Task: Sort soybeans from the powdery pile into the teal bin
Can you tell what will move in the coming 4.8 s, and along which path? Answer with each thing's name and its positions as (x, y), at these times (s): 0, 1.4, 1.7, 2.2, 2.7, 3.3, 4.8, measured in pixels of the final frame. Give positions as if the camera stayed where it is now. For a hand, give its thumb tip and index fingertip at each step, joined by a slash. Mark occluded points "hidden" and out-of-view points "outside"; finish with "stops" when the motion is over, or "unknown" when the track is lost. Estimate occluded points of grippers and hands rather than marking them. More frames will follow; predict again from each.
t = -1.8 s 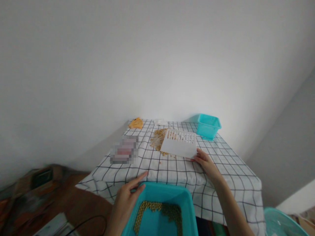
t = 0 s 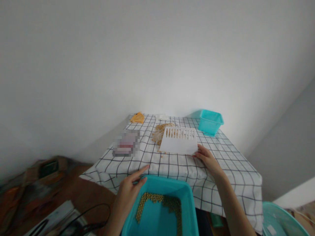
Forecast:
white slotted plastic scraper: (179, 142) (180, 144) (185, 138) (180, 141) (177, 142) (177, 143) (182, 141)

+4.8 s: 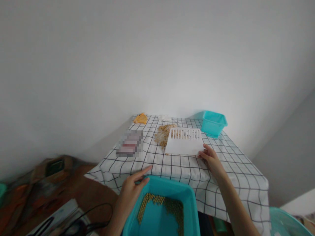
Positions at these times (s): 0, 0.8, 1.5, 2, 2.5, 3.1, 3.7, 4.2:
white slotted plastic scraper: (185, 142) (182, 148) (191, 135) (191, 136) (189, 139) (191, 138) (197, 141) (193, 142)
right hand: (199, 152)/(199, 146) (198, 156)/(196, 148) (203, 150)/(204, 144) (203, 150)/(204, 143) (201, 150)/(202, 144) (203, 150)/(205, 144) (209, 153)/(210, 147) (207, 153)/(208, 147)

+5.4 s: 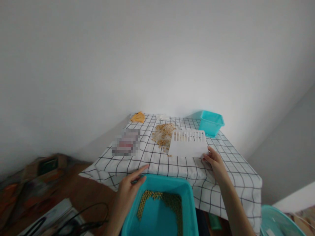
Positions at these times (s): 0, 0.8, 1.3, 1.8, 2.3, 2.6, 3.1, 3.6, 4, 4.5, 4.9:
white slotted plastic scraper: (188, 144) (189, 148) (186, 145) (193, 140) (194, 142) (192, 143) (189, 143) (185, 150) (184, 147) (190, 141) (189, 143)
right hand: (203, 154)/(204, 148) (204, 158)/(201, 151) (202, 156)/(201, 149) (206, 153)/(207, 148) (206, 153)/(208, 147) (205, 153)/(206, 147) (203, 154)/(203, 149) (202, 158)/(201, 152) (200, 159)/(199, 152) (203, 155)/(203, 149) (202, 154)/(202, 149)

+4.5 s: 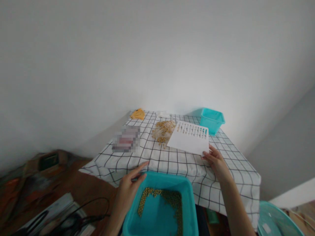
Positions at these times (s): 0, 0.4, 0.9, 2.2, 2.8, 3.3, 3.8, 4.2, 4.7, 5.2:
white slotted plastic scraper: (190, 138) (189, 140) (188, 141) (183, 147) (189, 140) (187, 140) (185, 143) (185, 143) (185, 143) (189, 140)

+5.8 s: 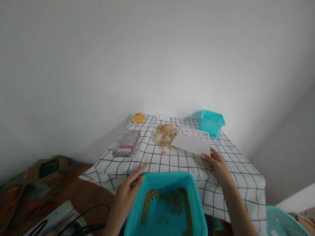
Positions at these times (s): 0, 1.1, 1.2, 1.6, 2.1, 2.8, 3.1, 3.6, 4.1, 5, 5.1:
white slotted plastic scraper: (192, 142) (191, 143) (191, 143) (190, 142) (188, 149) (184, 156) (183, 156) (187, 148) (191, 144) (188, 151) (194, 146)
left hand: (144, 175)/(146, 165) (145, 173)/(149, 168) (145, 173)/(149, 169) (146, 173)/(150, 170) (146, 173)/(149, 169) (148, 171)/(152, 168) (148, 173)/(149, 168) (152, 175)/(152, 168) (145, 174)/(148, 171) stops
right hand: (204, 154)/(204, 148) (204, 155)/(203, 149) (204, 155)/(203, 149) (205, 155)/(204, 149) (204, 156)/(202, 150) (199, 159)/(199, 155) (198, 160)/(198, 156) (199, 158)/(198, 151) (202, 156)/(201, 147) (203, 160)/(199, 153) (208, 160)/(202, 150)

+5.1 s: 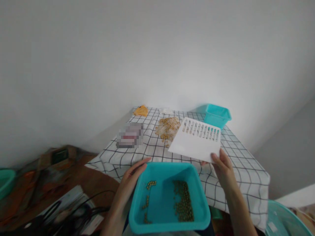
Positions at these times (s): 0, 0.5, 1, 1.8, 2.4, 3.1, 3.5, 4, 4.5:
white slotted plastic scraper: (197, 140) (194, 143) (203, 139) (200, 122) (186, 133) (187, 136) (186, 136) (184, 138) (183, 139)
teal bin with soybeans: (169, 197) (171, 196) (171, 190) (167, 194) stops
left hand: (146, 166)/(150, 160) (146, 168)/(151, 165) (138, 164)/(145, 183) (138, 163)/(141, 184) (139, 164)/(140, 184) (136, 163)/(141, 183) stops
right hand: (211, 154)/(205, 144) (205, 160)/(205, 146) (209, 157)/(207, 150) (211, 131)/(210, 130) (195, 141)/(195, 137) (197, 144)/(198, 141) (196, 145)/(197, 141) (196, 146)/(196, 143) (193, 147)/(194, 144)

